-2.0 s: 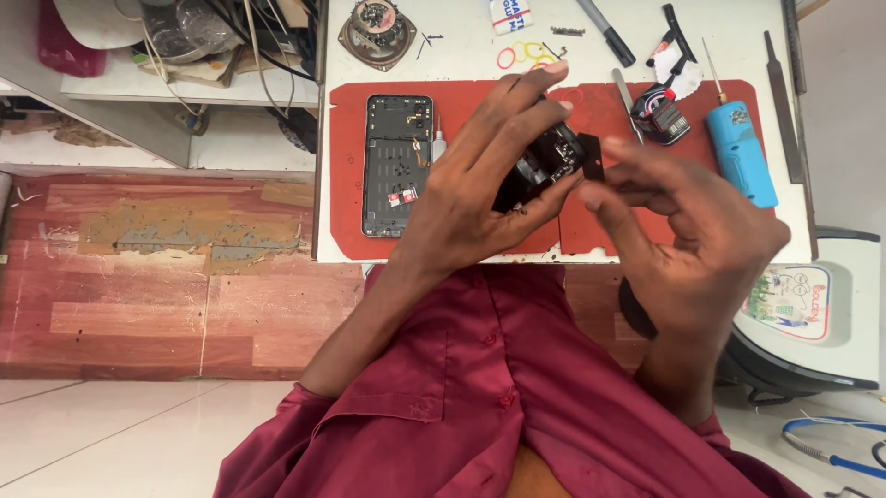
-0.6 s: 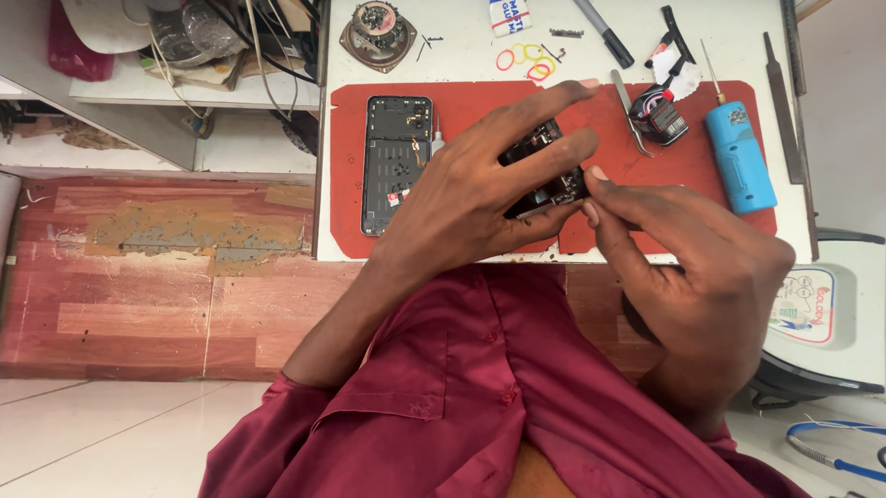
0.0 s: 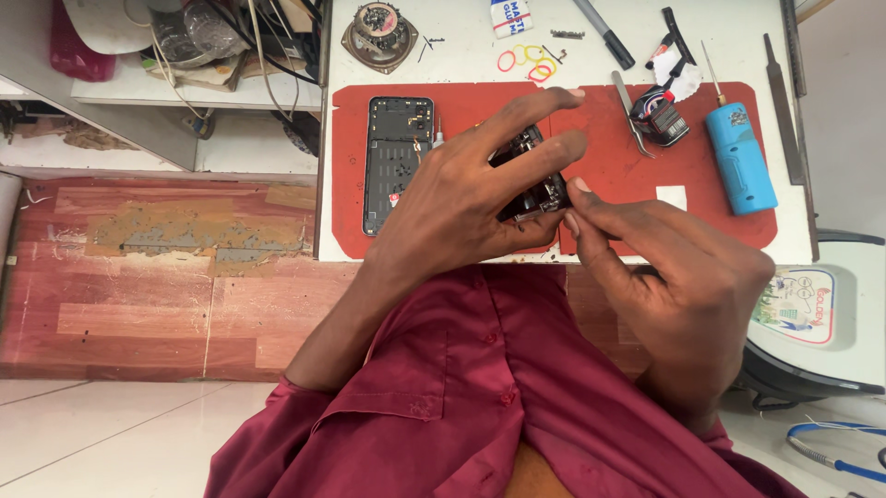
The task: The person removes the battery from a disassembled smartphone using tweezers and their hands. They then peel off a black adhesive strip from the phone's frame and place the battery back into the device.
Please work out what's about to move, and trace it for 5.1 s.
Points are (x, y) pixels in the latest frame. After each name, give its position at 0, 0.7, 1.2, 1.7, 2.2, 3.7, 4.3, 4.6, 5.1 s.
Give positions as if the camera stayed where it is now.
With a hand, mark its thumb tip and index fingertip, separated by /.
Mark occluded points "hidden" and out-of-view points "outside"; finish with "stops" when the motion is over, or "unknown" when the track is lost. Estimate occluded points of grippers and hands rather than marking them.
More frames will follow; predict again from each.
black smartphone frame: (527, 177) (522, 182) (524, 179) (536, 173) (533, 153) (541, 135) (565, 112) (570, 112) (552, 105)
small black pry card: hidden hidden hidden hidden (575, 166) hidden hidden hidden (601, 128)
left hand: (558, 212)/(576, 145) (551, 217)/(550, 164) (552, 221)/(573, 151) (557, 216)/(576, 137) (557, 192)/(559, 109) (562, 169)/(569, 82) (573, 156)/(598, 49) (580, 148)/(610, 45) (564, 142)/(564, 50)
right hand: (574, 210)/(586, 184) (569, 216)/(581, 190) (574, 215)/(588, 189) (581, 216)/(594, 207) (585, 180)/(597, 171) (580, 162)/(591, 139) (610, 132)/(618, 129) (622, 136)/(627, 119) (616, 147)/(628, 120)

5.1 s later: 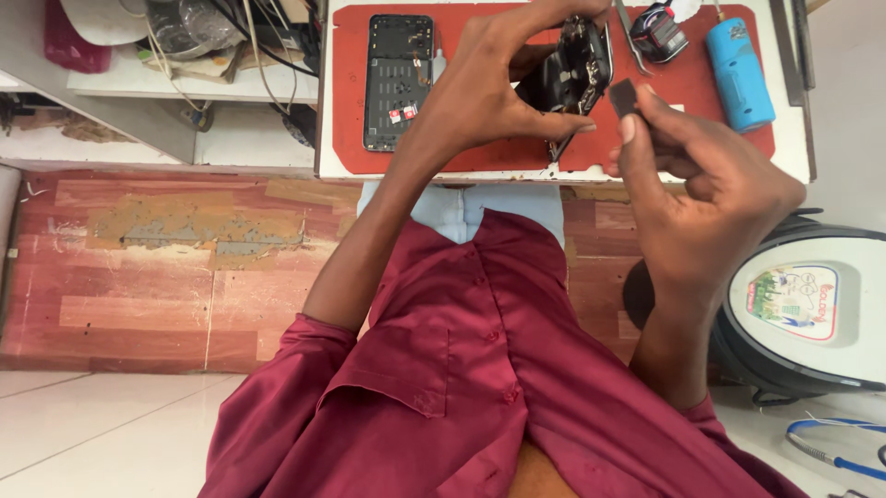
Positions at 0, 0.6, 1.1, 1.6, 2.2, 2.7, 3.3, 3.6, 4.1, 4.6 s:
black smartphone frame: (569, 77) (551, 71) (558, 69) (565, 75) (573, 80) (585, 88) (581, 64) (572, 61) (565, 56) (563, 54)
small black pry card: (623, 97) (593, 87) (595, 77) (596, 86) hidden hidden hidden hidden hidden hidden
left hand: (581, 117)/(584, 16) (559, 110)/(558, 5) (571, 109)/(570, 6) (581, 108)/(586, 5) (614, 76)/(600, 22) (625, 53)/(627, 10) (625, 76)/outside (610, 69)/(605, 25) (597, 69)/(599, 43) (593, 83)/(602, 26)
right hand: (639, 116)/(653, 87) (601, 110)/(620, 88) (597, 100)/(615, 82) (599, 102)/(611, 104) (597, 109)/(605, 119) (616, 110)/(622, 109) (619, 97)/(628, 88) (596, 117)/(607, 103) (565, 136)/(574, 131) (563, 131)/(566, 132)

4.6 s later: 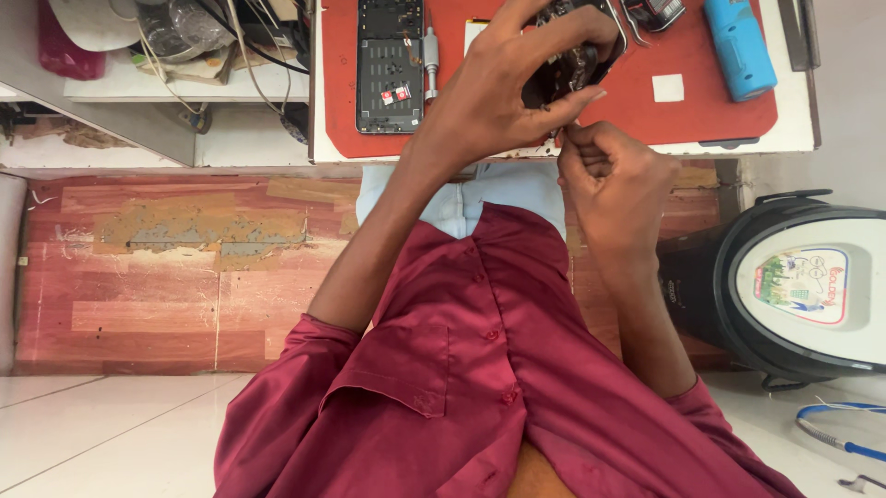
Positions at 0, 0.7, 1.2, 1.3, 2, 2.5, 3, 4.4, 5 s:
black smartphone frame: (563, 66) (543, 84) (526, 96) (518, 102) (528, 123) (526, 125) (532, 124) (552, 123) (541, 138)
silver-backed phone display panel: (595, 58) (586, 62) (567, 83) (548, 92) (550, 109) (548, 112) (555, 108) (592, 107) (581, 128)
small black pry card: hidden (635, 77) (576, 66) (579, 81) (587, 180) (576, 184) (576, 186) hidden hidden
left hand: (594, 94)/(602, 39) (570, 103)/(588, 61) (537, 126)/(548, 98) (535, 121)/(541, 89) (535, 105)/(532, 73) (536, 103)/(530, 68) (545, 105)/(539, 67) (580, 125)/(576, 73) (570, 154)/(564, 99)
right hand: (564, 141)/(568, 142) (646, 95)/(658, 83) (583, 68)/(592, 66) (588, 85)/(596, 84) (604, 192)/(614, 173) (589, 197)/(601, 184) (582, 204)/(593, 199) (583, 213)/(591, 197) (583, 195)/(593, 101)

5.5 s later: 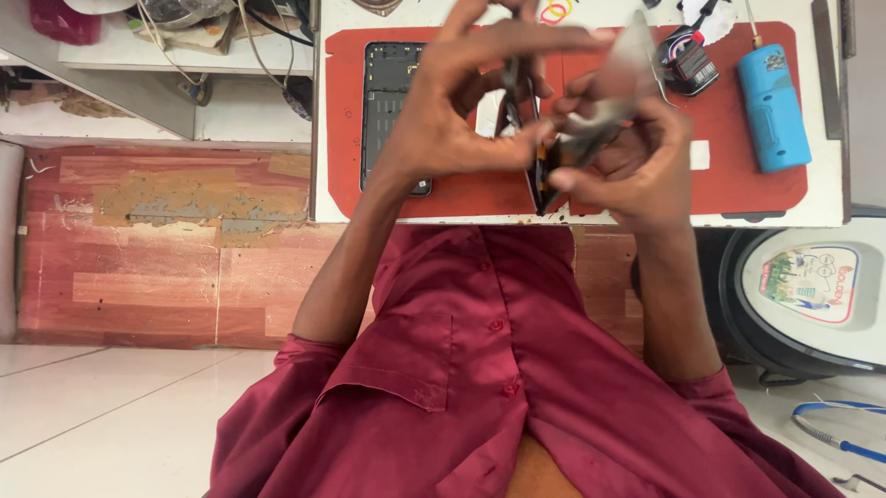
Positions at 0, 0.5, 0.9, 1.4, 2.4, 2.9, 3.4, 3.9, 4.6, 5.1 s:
black smartphone frame: (521, 111) (504, 115) (495, 136) (483, 135) (639, 107) (625, 116) (513, 103) (447, 100) (476, 101) (446, 100)
silver-backed phone display panel: (606, 108) (642, 121) (687, 158) (721, 170) (690, 127) (689, 114) (640, 115) (692, 133) (627, 106) (706, 111)
left hand: (534, 131)/(573, 44) (524, 163)/(506, 12) (513, 189)/(491, 20) (503, 187)/(474, 12) (573, 236)/(575, 211) (550, 192)/(527, 127) (555, 128)/(499, 3) (494, 150)/outside (520, 154)/outside (484, 150)/(426, 6)
right hand: (553, 174)/(577, 91) (570, 187)/(620, 79) (601, 219)/(664, 96) (630, 222)/(707, 102) (686, 171)/(590, 87) (643, 189)/(572, 96) (560, 183)/(623, 68) (632, 176)/(732, 75) (558, 169)/(571, 110) (621, 156)/(673, 67)

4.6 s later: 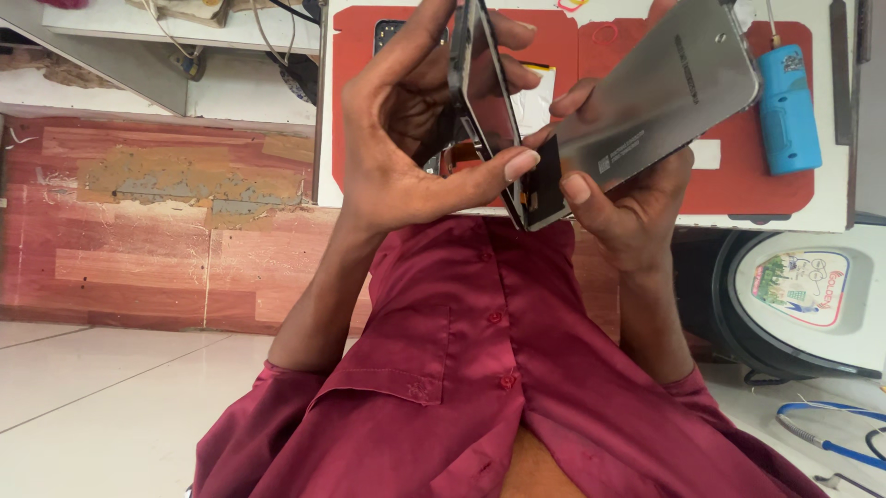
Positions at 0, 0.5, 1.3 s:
black smartphone frame: (487, 100) (456, 97) (464, 163)
silver-backed phone display panel: (644, 111) (726, 120) (657, 125)
left hand: (530, 157)/outside (493, 152)/outside (515, 230)/(428, 54)
right hand: (567, 173)/(584, 112) (634, 163)/(693, 71) (525, 164)/(530, 136)

